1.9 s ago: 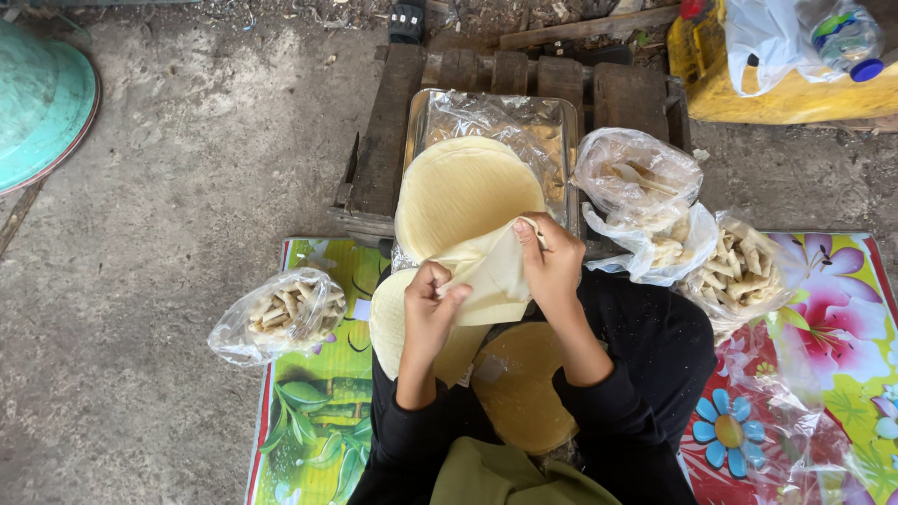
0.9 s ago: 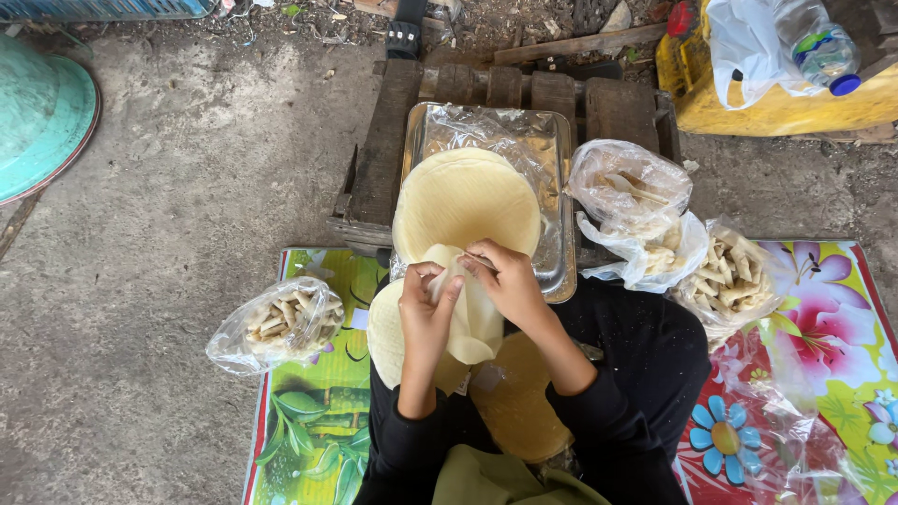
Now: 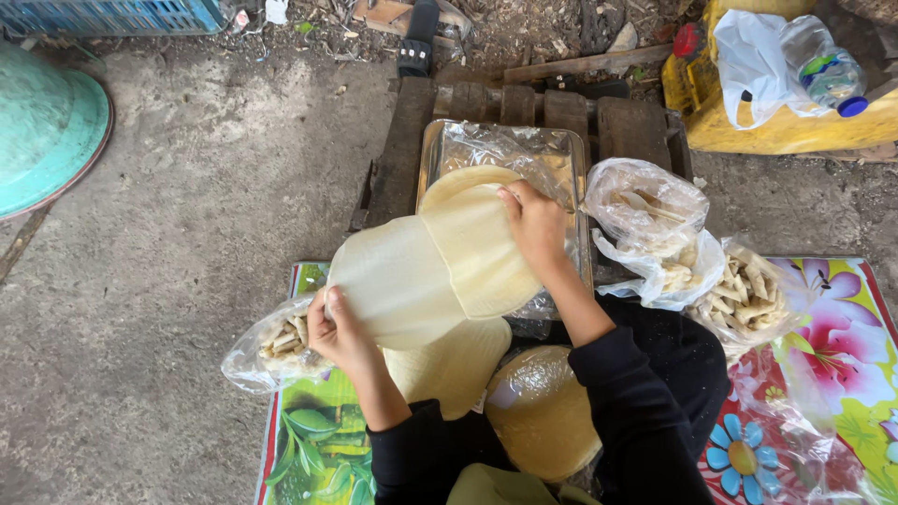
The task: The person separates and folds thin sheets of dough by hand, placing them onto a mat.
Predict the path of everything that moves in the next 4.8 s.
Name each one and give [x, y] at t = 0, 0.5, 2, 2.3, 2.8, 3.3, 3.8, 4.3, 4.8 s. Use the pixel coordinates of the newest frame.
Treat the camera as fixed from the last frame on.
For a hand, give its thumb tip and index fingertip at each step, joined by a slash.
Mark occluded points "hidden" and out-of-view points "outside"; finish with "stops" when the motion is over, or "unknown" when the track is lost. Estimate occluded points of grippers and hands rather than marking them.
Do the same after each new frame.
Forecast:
thin round dough sheet: [481, 250] [469, 237] [467, 234] [467, 234] hidden hidden hidden hidden hidden
thin round dough sheet: [393, 283] [330, 327] [336, 306] [422, 275] [458, 242] stops
thin round dough sheet: [446, 368] [446, 368] [446, 368] [446, 368] [446, 368] [407, 356] [425, 367] [433, 376] [441, 357]
left hand: [333, 293]/[338, 286] [272, 317]/[280, 313] [325, 302]/[321, 291] [408, 261]/[409, 253] [399, 267]/[388, 254] [362, 341]/[358, 339] [405, 337]/[409, 337] [430, 350]/[430, 342] [429, 338]/[425, 332]
right hand: [500, 192]/[508, 193] [485, 188]/[483, 181] [411, 361]/[403, 303] [447, 269]/[443, 250] [514, 215]/[522, 215] [524, 226]/[528, 206] [415, 337]/[419, 338] [434, 344]/[436, 340] [446, 347]/[445, 355]

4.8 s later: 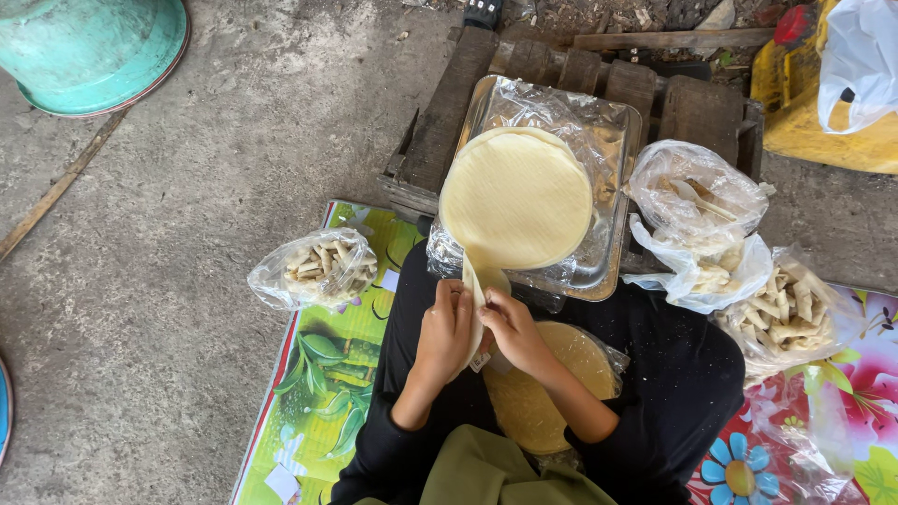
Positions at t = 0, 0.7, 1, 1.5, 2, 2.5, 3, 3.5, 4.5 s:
thin round dough sheet: [474, 311] [445, 315] [420, 318] [436, 320] [399, 269] [550, 173] [515, 206] [530, 208] [530, 208]
thin round dough sheet: hidden [487, 330] [509, 339] [590, 359] [699, 384] [686, 379] [679, 375] [599, 328] [574, 332]
left hand: [467, 296]/[464, 290] [416, 285]/[416, 288] [363, 280]/[371, 284] [356, 268]/[363, 278] [381, 234]/[381, 228] [490, 183]/[477, 159] [461, 245]/[443, 201] [556, 369]/[563, 344] [546, 356]/[547, 345]
right hand: [482, 309]/[480, 317] [523, 341]/[503, 322] [570, 383]/[560, 354] [689, 384]/[669, 360] [763, 390]/[742, 359] [752, 377]/[729, 343] [750, 377]/[726, 339] [587, 354]/[579, 354] [570, 354]/[556, 364]

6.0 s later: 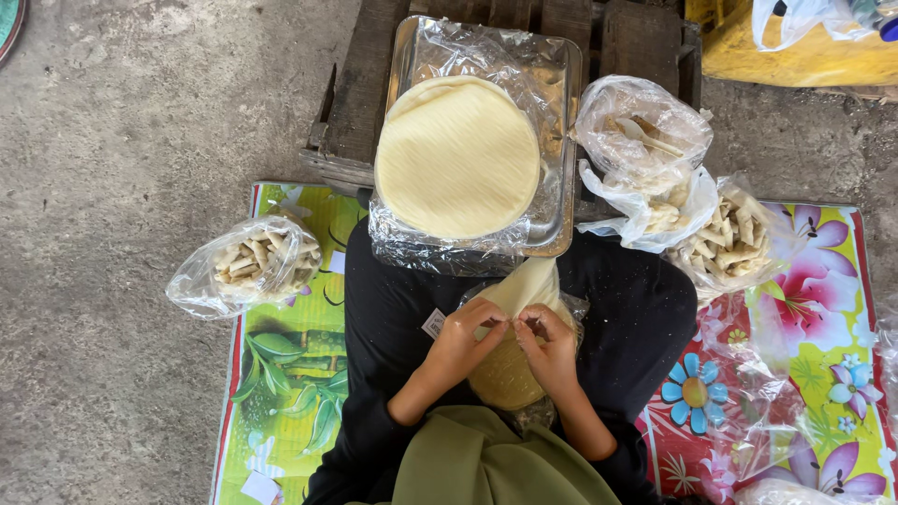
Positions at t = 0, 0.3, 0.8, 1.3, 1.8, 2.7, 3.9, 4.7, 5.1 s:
thin round dough sheet: [525, 292] [527, 291] [530, 291] [523, 303] [504, 289] [528, 304] [532, 310] [459, 164] [451, 179]
thin round dough sheet: [519, 295] [522, 294] [523, 296] [514, 307] [497, 291] [507, 305] [383, 329] [318, 331] [328, 322]
left hand: [503, 325]/[501, 318] [496, 310]/[493, 306] [510, 324]/[505, 313] [499, 317]/[496, 301] [488, 302]/[486, 298] [490, 311]/[496, 307] [301, 317]/[338, 283] [263, 312]/[267, 295] [310, 308]/[307, 292]
right hand: [517, 323]/[519, 318] [520, 319]/[521, 319] [514, 321]/[514, 316] [508, 327]/[506, 322] [525, 315]/[525, 302] [549, 306]/[548, 298] [598, 283]/[575, 283] [420, 156]/[419, 147] [388, 199]/[392, 178]

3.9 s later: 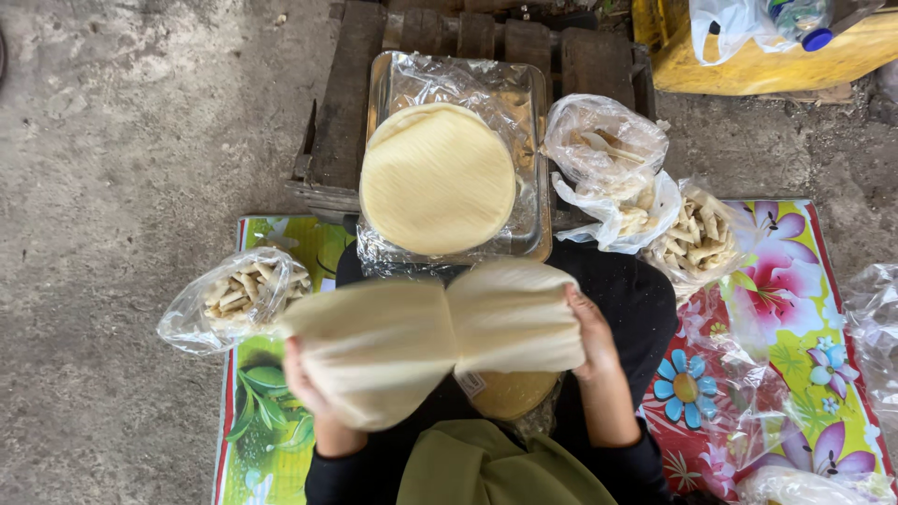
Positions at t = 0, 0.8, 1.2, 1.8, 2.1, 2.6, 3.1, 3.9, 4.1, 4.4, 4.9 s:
stack of round dough sheets on plastic wrap: [438, 180] [438, 180] [438, 180] [438, 180] [438, 180] [438, 180] [438, 182] [448, 176] [452, 181] [444, 282] [461, 316]
thin round dough sheet: [514, 317] [435, 182] [427, 192] [395, 164] [395, 164] hidden hidden hidden hidden hidden hidden
thin round dough sheet: [372, 351] [307, 358] [317, 350] [413, 257] [435, 195] [429, 181] [430, 182] [435, 166] [436, 167] [423, 258] [437, 301]
left hand: [290, 343]/[326, 308] [251, 343]/[254, 326] [298, 336]/[295, 321] [374, 233]/[372, 215] [375, 166]/[370, 156] [370, 153]/[357, 148] [362, 174]/[352, 181] [381, 211]/[387, 210] [360, 221]/[388, 206] [412, 250]/[428, 231] [446, 280]/[460, 264]
right hand: [575, 291]/[554, 294] [398, 182]/[398, 174] [371, 223]/[373, 203] [446, 224]/[454, 223] [456, 147]/[466, 138] [470, 138]/[475, 107] [431, 260]/[421, 223] [425, 250]/[421, 207] [463, 223]/[454, 198] [443, 315]/[440, 300] [472, 346]/[467, 326]

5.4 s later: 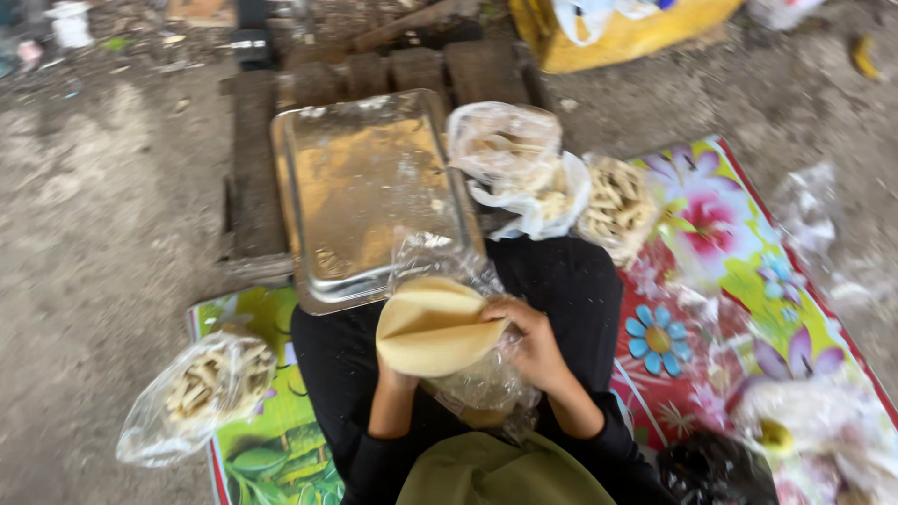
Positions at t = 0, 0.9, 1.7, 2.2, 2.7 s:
plastic-wrapped pack of dough sheets: [484, 397] [484, 397] [471, 420] [432, 456] outside
left hand: [412, 305]/[422, 287] [418, 317]/[430, 305] [441, 348]/[442, 333] [507, 438]/[501, 420] [427, 401]/[436, 395]
right hand: [487, 337]/[485, 315] [797, 381]/[817, 367] [652, 306]/[649, 293] [457, 349]/[447, 337] [447, 404]/[443, 373]

